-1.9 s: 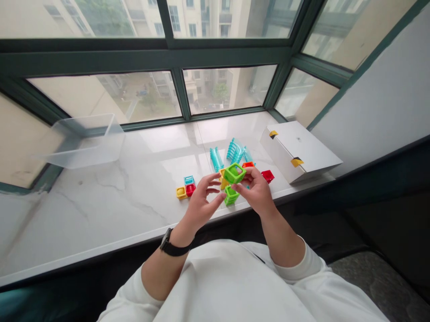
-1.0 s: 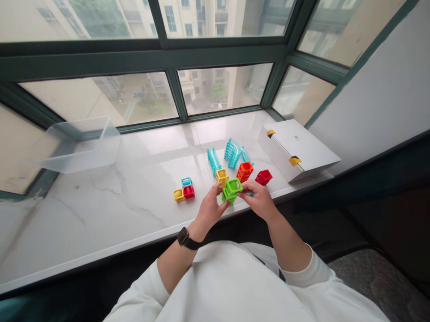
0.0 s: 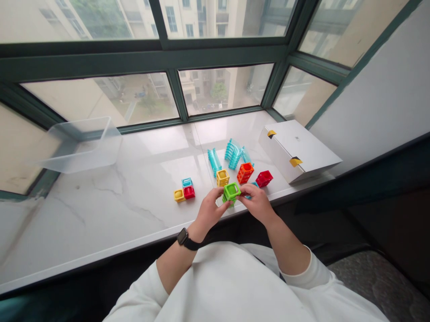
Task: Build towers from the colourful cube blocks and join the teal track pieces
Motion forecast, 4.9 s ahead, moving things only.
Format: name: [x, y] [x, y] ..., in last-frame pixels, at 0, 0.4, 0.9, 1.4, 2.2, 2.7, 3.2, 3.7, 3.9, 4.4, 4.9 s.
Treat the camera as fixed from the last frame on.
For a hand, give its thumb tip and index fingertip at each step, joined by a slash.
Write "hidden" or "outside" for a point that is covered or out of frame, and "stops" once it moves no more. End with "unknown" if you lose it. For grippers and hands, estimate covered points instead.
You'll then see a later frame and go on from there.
yellow cube block: [179, 196] [179, 196] [180, 193] [180, 199] [189, 189] [200, 190] [204, 190] [208, 192] [213, 193] [214, 181] [221, 166]
left hand: [232, 202]/[228, 190] [230, 201]/[225, 188] [188, 195]/[183, 184] [185, 199]/[187, 189] [185, 194]/[179, 179] [202, 203]/[193, 179] [209, 204]/[199, 179] [212, 211]/[199, 179] [210, 208]/[202, 184] [213, 197]/[205, 177] [221, 177]/[218, 163]
right hand: [237, 196]/[236, 196] [236, 196]/[236, 195] [236, 196]/[235, 195] [240, 198]/[240, 192] [234, 200]/[231, 194] [212, 196]/[209, 181] [214, 194]/[211, 185] [216, 192]/[216, 194] [219, 190]/[217, 196] [222, 184]/[224, 185] [227, 171]/[226, 171]

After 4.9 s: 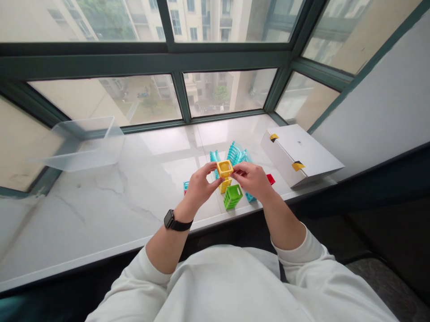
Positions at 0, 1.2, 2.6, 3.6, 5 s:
red cube block: hidden hidden hidden [183, 199] [193, 197]
left hand: [225, 179]/[221, 165] [224, 185]/[223, 173] [206, 184]/[204, 176] [184, 203]/[182, 194] [194, 205]/[188, 185]
right hand: [231, 173]/[229, 174] [232, 178]/[229, 177] [232, 179]/[231, 177] [188, 212]/[187, 195] [197, 206]/[194, 206]

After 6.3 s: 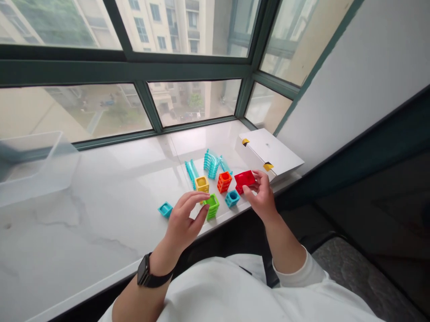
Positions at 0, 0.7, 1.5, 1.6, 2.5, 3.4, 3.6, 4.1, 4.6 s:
teal cube block: [165, 210] [165, 210] [165, 210] [165, 210] [147, 213] [169, 220] [184, 214] [209, 200] [233, 186]
left hand: [206, 206]/[211, 199] [257, 221]/[265, 214] [203, 212]/[208, 205] [182, 207]/[182, 198] [144, 213]/[146, 208] [179, 216]/[180, 207] [183, 215]/[189, 202] [210, 207]/[206, 188] [231, 196]/[231, 180]
right hand: [244, 186]/[251, 173] [246, 184]/[250, 172] [243, 187]/[250, 174] [243, 188]/[252, 173] [209, 211]/[206, 199] [182, 225]/[176, 220] [198, 211]/[192, 210] [220, 203]/[214, 200] [247, 194]/[244, 186]

